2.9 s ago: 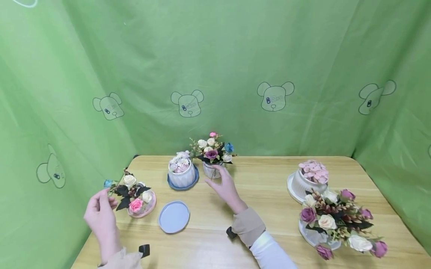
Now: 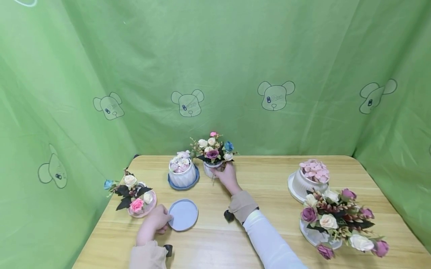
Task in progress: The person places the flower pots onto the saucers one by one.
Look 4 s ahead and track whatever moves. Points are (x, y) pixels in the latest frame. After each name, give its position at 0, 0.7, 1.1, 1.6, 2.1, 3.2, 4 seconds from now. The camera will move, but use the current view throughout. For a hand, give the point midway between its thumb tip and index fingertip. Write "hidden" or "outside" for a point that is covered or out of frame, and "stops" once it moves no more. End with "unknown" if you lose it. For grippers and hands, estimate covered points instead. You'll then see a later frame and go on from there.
light blue round saucer: (183, 214) (193, 212) stops
small white pot with purple, cream and blue roses: (213, 159) (214, 159) (214, 159) (214, 159) (215, 158) (215, 165) (202, 183)
left hand: (181, 215) (191, 211) stops
right hand: (226, 162) (225, 161) (225, 161) (225, 161) (227, 162) (225, 167) (212, 185)

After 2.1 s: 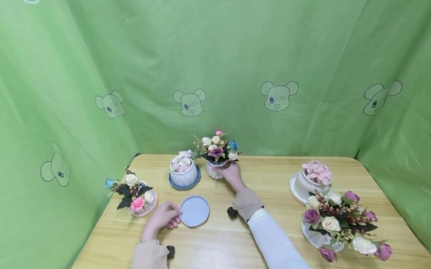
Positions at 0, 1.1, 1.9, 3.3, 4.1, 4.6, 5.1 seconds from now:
light blue round saucer: (195, 211) (194, 211) (195, 213) (194, 220) stops
small white pot with purple, cream and blue roses: (217, 158) (216, 165) (203, 184) (193, 203) stops
right hand: (228, 162) (227, 167) (213, 186) (203, 203) stops

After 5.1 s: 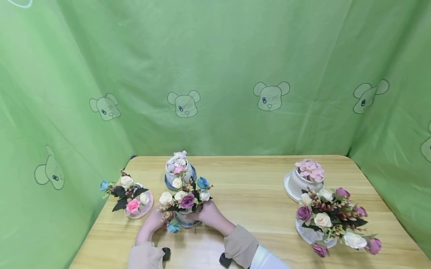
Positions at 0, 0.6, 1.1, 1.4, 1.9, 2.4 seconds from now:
left hand: (185, 208) (184, 207) (177, 207) (175, 214) (168, 202) unknown
right hand: (199, 203) (212, 210) (232, 196) (239, 193) (260, 187) unknown

